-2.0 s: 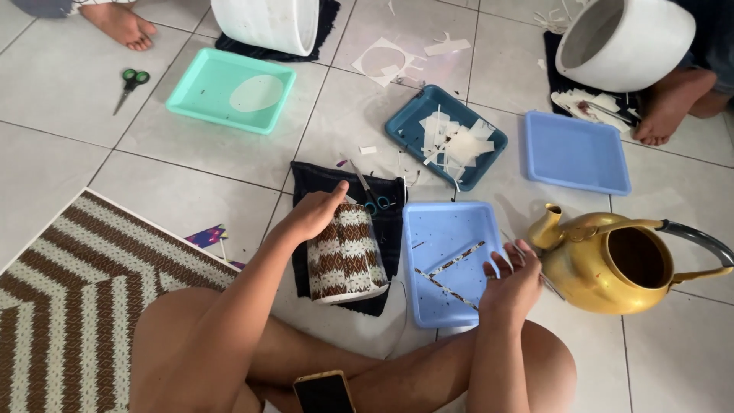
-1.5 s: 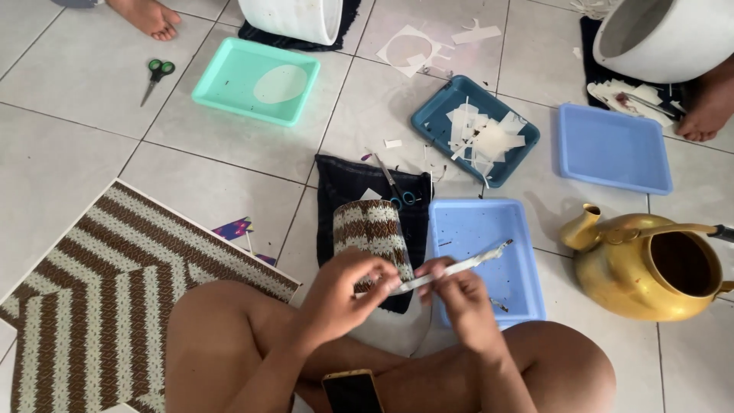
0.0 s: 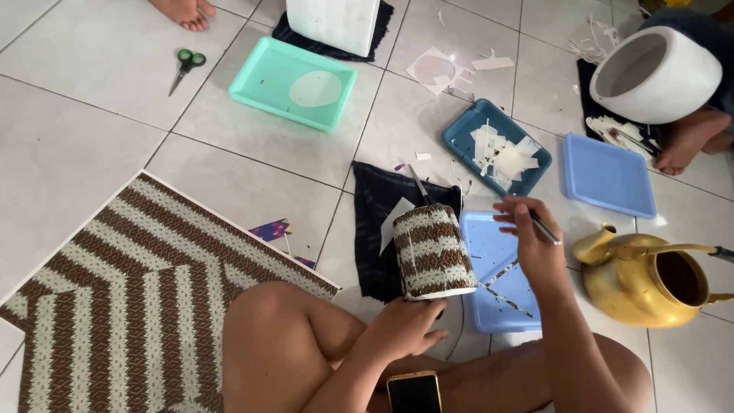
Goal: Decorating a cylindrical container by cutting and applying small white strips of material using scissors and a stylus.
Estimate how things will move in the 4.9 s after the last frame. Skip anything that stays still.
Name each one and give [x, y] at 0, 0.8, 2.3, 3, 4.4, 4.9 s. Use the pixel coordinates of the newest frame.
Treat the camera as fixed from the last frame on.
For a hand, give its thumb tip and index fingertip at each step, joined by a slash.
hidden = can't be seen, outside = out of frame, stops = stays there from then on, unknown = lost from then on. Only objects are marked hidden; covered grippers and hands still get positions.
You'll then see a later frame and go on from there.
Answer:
brown and white patterned cylindrical container: [435, 252] [434, 255] [434, 253] [445, 253] [449, 279] [449, 279]
slim metal stylus knife: [542, 226] [426, 265] [376, 257] stops
thin patterned decal strip with white backing: [508, 302] hidden [506, 266] [518, 232] [446, 319] [453, 329]
left hand: [443, 335]/[439, 309] [420, 299]/[424, 315] [404, 199]/[414, 212] [428, 220]/[429, 208] [424, 295]/[422, 284] [452, 321]/[450, 293]
right hand: [521, 206]/[508, 203] [483, 285]/[489, 255] [514, 244]/[502, 250] [543, 230]/[531, 232] [465, 341]/[458, 344] [455, 348]/[443, 353]

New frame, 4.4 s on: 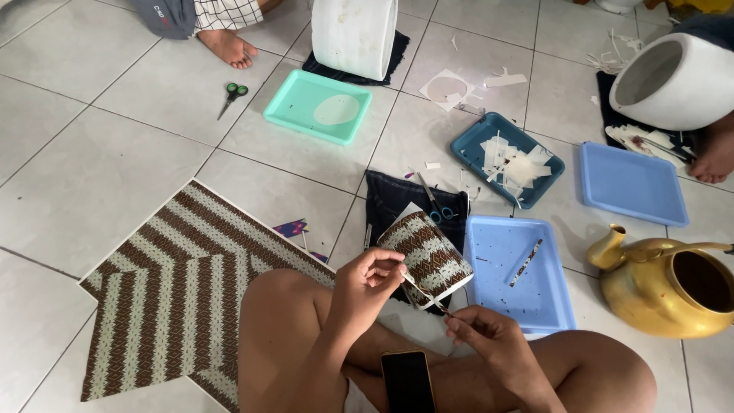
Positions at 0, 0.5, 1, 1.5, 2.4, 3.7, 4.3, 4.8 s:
thin patterned decal strip with white backing: [425, 295] [425, 298] [428, 302] [424, 300] [405, 278] stops
left hand: [403, 270]/[404, 262] [420, 286]/[422, 264] [427, 293]/[425, 266] [414, 280]/[410, 257] [384, 244]/[388, 230] [388, 240]/[388, 227] stops
right hand: [451, 324]/[445, 327] [435, 323]/[426, 329] [436, 326]/[427, 333] [440, 329]/[432, 333] [419, 293]/[421, 305] [414, 296]/[415, 308] stops

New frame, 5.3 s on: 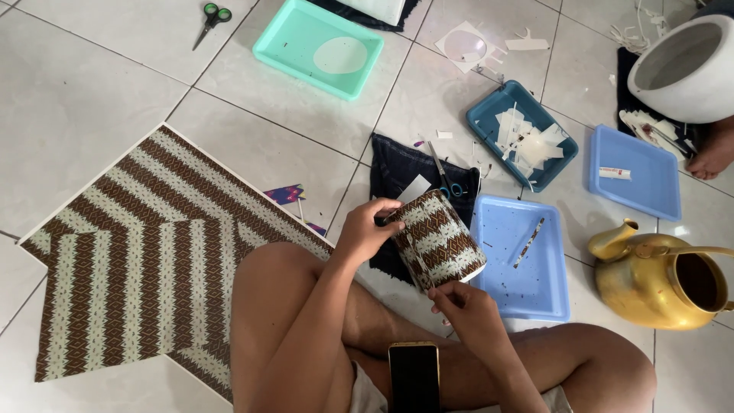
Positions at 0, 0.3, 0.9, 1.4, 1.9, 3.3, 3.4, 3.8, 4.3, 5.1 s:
brown and white patterned cylindrical container: [437, 240] [438, 240] [445, 243] [450, 244] [448, 240] [455, 246] [456, 244] [454, 245] [448, 246] [448, 246]
thin patterned decal strip with white backing: [419, 262] [426, 269] [445, 265] [460, 256] [471, 242] [465, 243] [465, 243] [465, 245] [448, 238] [463, 246]
left hand: [403, 224]/[401, 205] [402, 224]/[402, 205] [414, 224]/[411, 196] [423, 220]/[413, 190] [417, 215]/[407, 196] [408, 227]/[420, 208] [409, 228]/[422, 211] [416, 231]/[427, 216] [391, 239]/[414, 209] [414, 230]/[407, 206]
right hand: [433, 293]/[431, 301] [442, 308]/[441, 316] [477, 299]/[468, 301] [505, 283]/[496, 283] [521, 258]/[514, 258] [513, 257]/[505, 257] [515, 259]/[506, 259] [511, 260]/[502, 258] [479, 250]/[470, 246] [507, 253]/[500, 252]

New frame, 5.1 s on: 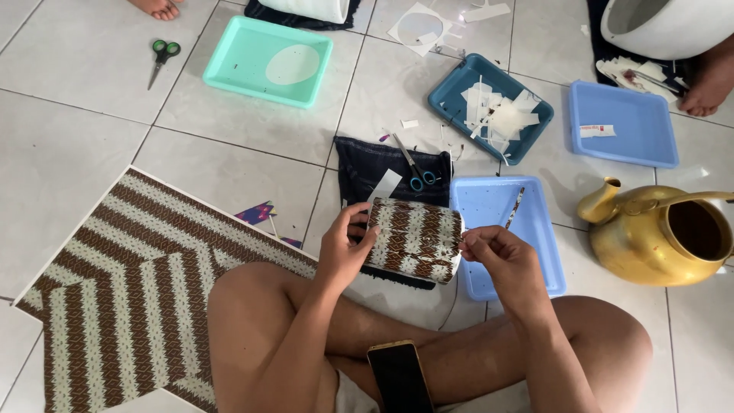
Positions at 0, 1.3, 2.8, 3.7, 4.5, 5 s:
thin patterned decal strip with white backing: [427, 237] [441, 239] [452, 242] [477, 246] stops
right hand: [469, 238]/[463, 238] [488, 244]/[481, 247] [494, 248]/[489, 246] [509, 252]/[505, 250] stops

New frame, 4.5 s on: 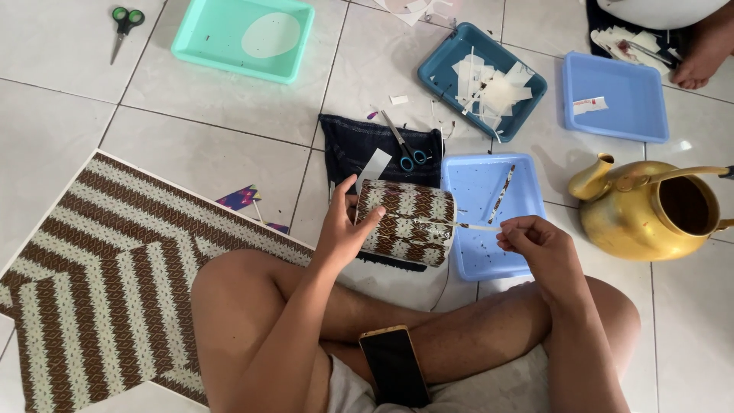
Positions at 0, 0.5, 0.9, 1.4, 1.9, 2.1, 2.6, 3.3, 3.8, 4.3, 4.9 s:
left hand: [380, 210]/[351, 179] [377, 210]/[352, 179] [370, 207]/[354, 179] [379, 206]/[358, 177] [378, 208]/[364, 178] [376, 207]/[362, 177] [372, 204]/[362, 178] [368, 206]/[361, 178] [390, 210]/[356, 173] [389, 212]/[357, 173] [409, 215]/[352, 176]
right hand: [505, 230]/[500, 228] [506, 230]/[502, 228] [511, 233]/[506, 230] [499, 219]/[493, 213] [511, 225]/[504, 221] [514, 229]/[509, 225] [520, 233]/[514, 227] [522, 241]/[516, 237] [520, 238]/[515, 232] [521, 230]/[519, 227] [524, 238]/[522, 233]

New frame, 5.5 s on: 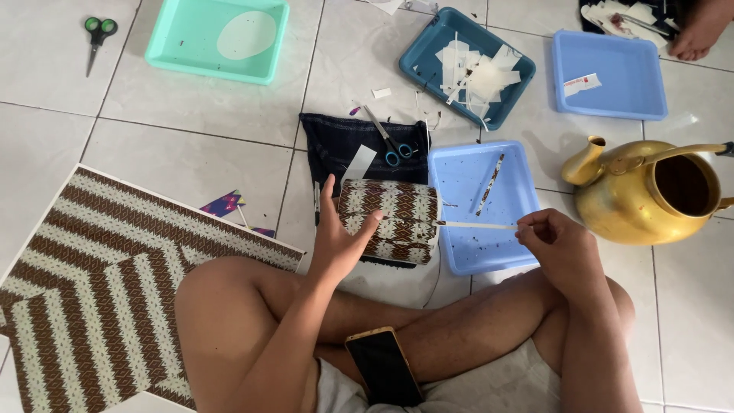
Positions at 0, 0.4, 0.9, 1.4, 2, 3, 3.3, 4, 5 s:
thin patterned decal strip with white backing: [479, 225] [500, 228] [495, 224] [492, 224] [492, 225] [493, 220] [497, 217] [496, 215] [494, 205]
left hand: [378, 211]/[332, 175] [377, 216]/[333, 177] [441, 260]/[445, 219] [354, 212]/[353, 215] [346, 208]/[358, 209] [275, 213]/[304, 202] [325, 208]/[321, 203] [319, 205]/[323, 208] [472, 123]/[473, 118]
right hand: [523, 234]/[519, 229] [530, 229]/[529, 227] [531, 226]/[527, 224] [529, 223]/[521, 223] [522, 220]/[516, 222] [526, 216]/[519, 216] [529, 212]/[522, 212] [529, 210]/[522, 209] [524, 203]/[515, 200]

